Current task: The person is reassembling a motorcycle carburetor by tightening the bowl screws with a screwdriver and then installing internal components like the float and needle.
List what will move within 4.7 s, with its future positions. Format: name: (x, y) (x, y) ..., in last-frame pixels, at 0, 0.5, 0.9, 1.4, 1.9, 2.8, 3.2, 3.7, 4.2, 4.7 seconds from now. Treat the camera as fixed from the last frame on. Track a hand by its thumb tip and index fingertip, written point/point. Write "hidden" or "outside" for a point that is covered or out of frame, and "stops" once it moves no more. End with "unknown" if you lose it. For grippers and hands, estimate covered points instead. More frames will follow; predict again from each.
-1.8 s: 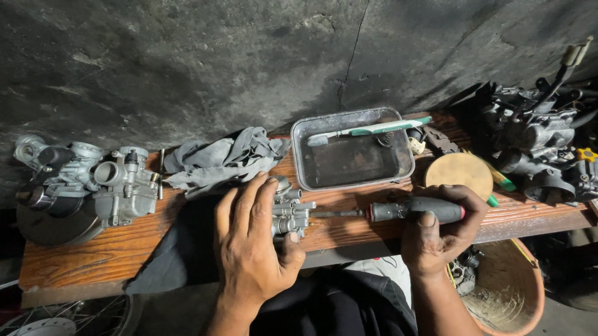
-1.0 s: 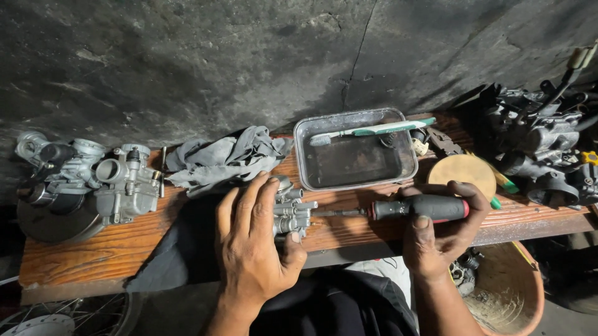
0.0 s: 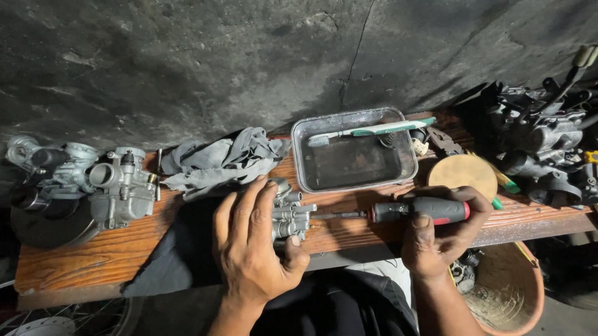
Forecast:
silver carburetor body with round cap: (284, 215) (282, 217) (288, 217) (293, 217) (293, 216) (293, 217) (296, 218) (273, 221) (271, 228) (265, 224)
black and red screwdriver: (399, 212) (407, 212) (410, 207) (403, 208) (404, 207) (400, 207) (402, 208) (404, 207) (393, 217) (382, 218)
left hand: (293, 237)/(273, 187) (292, 238)/(271, 188) (309, 225)/(277, 188) (317, 222)/(284, 189) (317, 222)/(285, 188) (314, 221)/(289, 190) (317, 219)/(293, 192) (298, 242)/(269, 192) (279, 266)/(280, 207) (262, 253)/(268, 194)
right hand: (424, 218)/(453, 196) (447, 213)/(472, 196) (452, 209)/(475, 193) (441, 212)/(463, 192) (441, 214)/(462, 192) (431, 222)/(452, 196) (432, 217)/(456, 195) (431, 217)/(459, 200) (410, 231)/(435, 213) (391, 230)/(413, 218)

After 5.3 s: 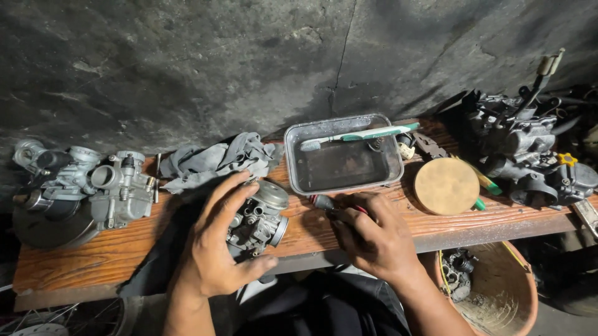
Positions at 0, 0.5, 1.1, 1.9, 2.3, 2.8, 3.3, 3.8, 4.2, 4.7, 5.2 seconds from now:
silver carburetor body with round cap: (256, 221) (260, 224) (249, 220) (266, 222) (268, 221) (264, 231) (250, 222) stops
small cream and black carburetor part: (406, 147) (406, 147) (406, 147) (406, 147) (408, 147) (425, 147) (389, 183) (366, 190) (361, 211) (329, 238) (325, 249)
left hand: (275, 260)/(254, 186) (265, 249)/(261, 195) (246, 245)/(240, 187) (268, 246)/(268, 193) (259, 250)/(281, 193) (280, 250)/(280, 193) (402, 206)/(381, 164) (372, 198)/(360, 175) (372, 224)/(354, 196) (341, 255)/(315, 221) (338, 265)/(315, 232)
right hand: (340, 223)/(340, 210) (334, 223)/(344, 210) (353, 225)/(359, 214) (406, 165)/(420, 134) (401, 162)/(418, 133) (420, 171)/(448, 136) (398, 207)/(412, 177) (437, 193)/(446, 180) (404, 199)/(410, 174) (270, 169)/(247, 148) (267, 156)/(261, 151)

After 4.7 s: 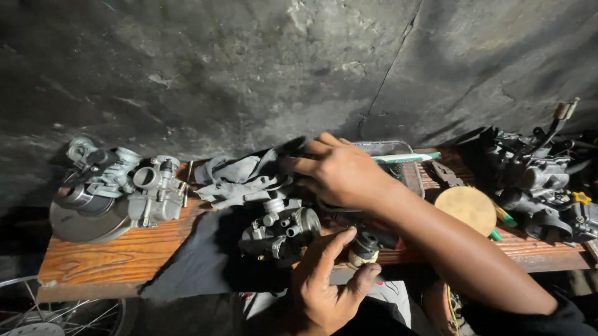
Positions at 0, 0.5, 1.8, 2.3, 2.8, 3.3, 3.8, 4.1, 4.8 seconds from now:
small cream and black carburetor part: (363, 249) (359, 260) (372, 250) (371, 251) (369, 252) (367, 245) (371, 250) (369, 246) hidden
crumpled grey rag: (245, 177) (245, 176) (387, 263) (386, 267) (386, 275) (390, 280) (386, 272) (385, 269) (384, 281)
left hand: (375, 266)/(350, 232) (370, 276)/(348, 243) (377, 260)/(370, 224) (361, 257)/(372, 237) (366, 262)/(375, 233) (370, 265)/(368, 228) (372, 265)/(374, 241) (368, 261)/(370, 237) (371, 264)/(380, 247)
right hand: (302, 183)/(283, 161) (299, 170)/(293, 165) (388, 269)/(388, 257) (364, 269)/(383, 232) (374, 268)/(382, 249) (383, 261)/(378, 250) (401, 253)/(400, 243) (399, 260)/(393, 251) (397, 254)/(397, 254)

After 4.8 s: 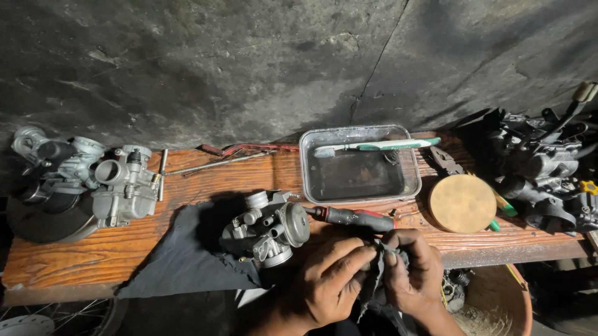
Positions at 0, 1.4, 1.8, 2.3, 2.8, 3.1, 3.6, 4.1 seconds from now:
crumpled grey rag: (376, 278) (387, 272) (372, 278) (368, 287) (380, 288) (386, 274) (372, 284) (384, 276)
left hand: (362, 270)/(372, 250) (365, 271)/(362, 234) (363, 267)/(362, 229) (363, 260)/(356, 232) (366, 263)/(354, 228) (371, 260)/(356, 232) (367, 273)/(353, 238) (360, 263)/(368, 242)
right hand: (391, 252)/(390, 250) (413, 237)/(419, 229) (373, 267)/(375, 235) (372, 272)/(365, 249) (405, 290)/(389, 273) (423, 258)/(414, 240) (387, 285)/(378, 264) (407, 266)/(401, 245)

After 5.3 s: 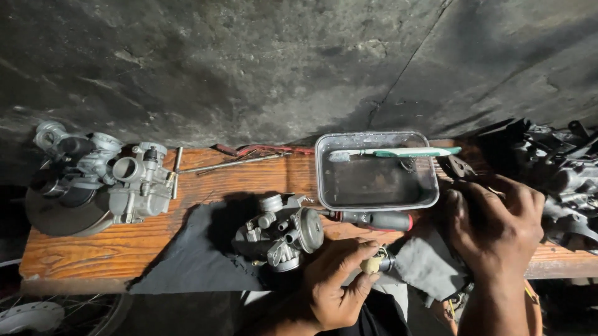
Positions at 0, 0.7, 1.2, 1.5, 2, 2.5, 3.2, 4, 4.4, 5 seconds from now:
silver carburetor body with round cap: (280, 232) (280, 232) (280, 232) (280, 232) (283, 236) (288, 240) (287, 241) (296, 235) stops
small cream and black carburetor part: (376, 264) (367, 266) (382, 269) (365, 261) (345, 267) (337, 262) (309, 263) (304, 261) stops
crumpled grey rag: (430, 261) (457, 229) stops
left hand: (374, 273)/(372, 248) (362, 286)/(360, 245) (364, 299)/(355, 262) (299, 310)/(297, 290) (289, 269)/(276, 212) (306, 279)/(274, 222) (306, 294)/(273, 220) (304, 280)/(286, 215) (297, 284)/(286, 244) (300, 278)/(287, 249)
right hand: (457, 191)/(463, 185) (381, 283)/(373, 245) (390, 288)/(397, 270) (376, 274)/(369, 244) (355, 278)/(353, 255) (350, 277)/(346, 251) (322, 280)/(321, 251) (326, 274)/(324, 242) (316, 269)/(322, 238) (317, 271)/(316, 235)

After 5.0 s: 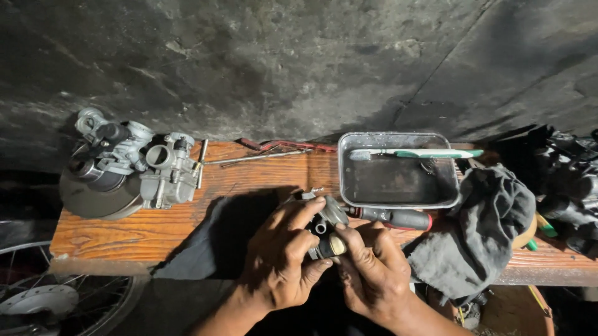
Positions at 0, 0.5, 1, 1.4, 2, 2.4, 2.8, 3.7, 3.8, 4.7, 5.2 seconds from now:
silver carburetor body with round cap: (321, 222) (321, 223) (318, 217) (317, 219) (325, 247) hidden hidden hidden hidden (317, 212) (317, 213)
small cream and black carburetor part: (331, 245) (331, 248) (329, 233) (331, 233) (332, 235) (336, 232) (337, 227) (337, 224) (333, 226) stops
left hand: (329, 265)/(316, 237) (325, 264)/(315, 238) (315, 262)/(311, 228) (310, 239)/(314, 211) (324, 243)/(342, 219) (332, 236)/(343, 219) (337, 230)/(345, 217) (335, 222)/(341, 216) (320, 233)/(339, 216) (319, 241)/(317, 227) (319, 242)/(314, 230)
right hand: (341, 261)/(342, 226) (337, 260)/(349, 231) (321, 263)/(344, 212) (315, 255)/(352, 217) (312, 249)/(351, 237) (311, 246)/(348, 234) (313, 247)/(349, 231) (314, 246)/(348, 230) (313, 246)/(346, 228) (316, 246)/(346, 230) (314, 247)/(341, 218)

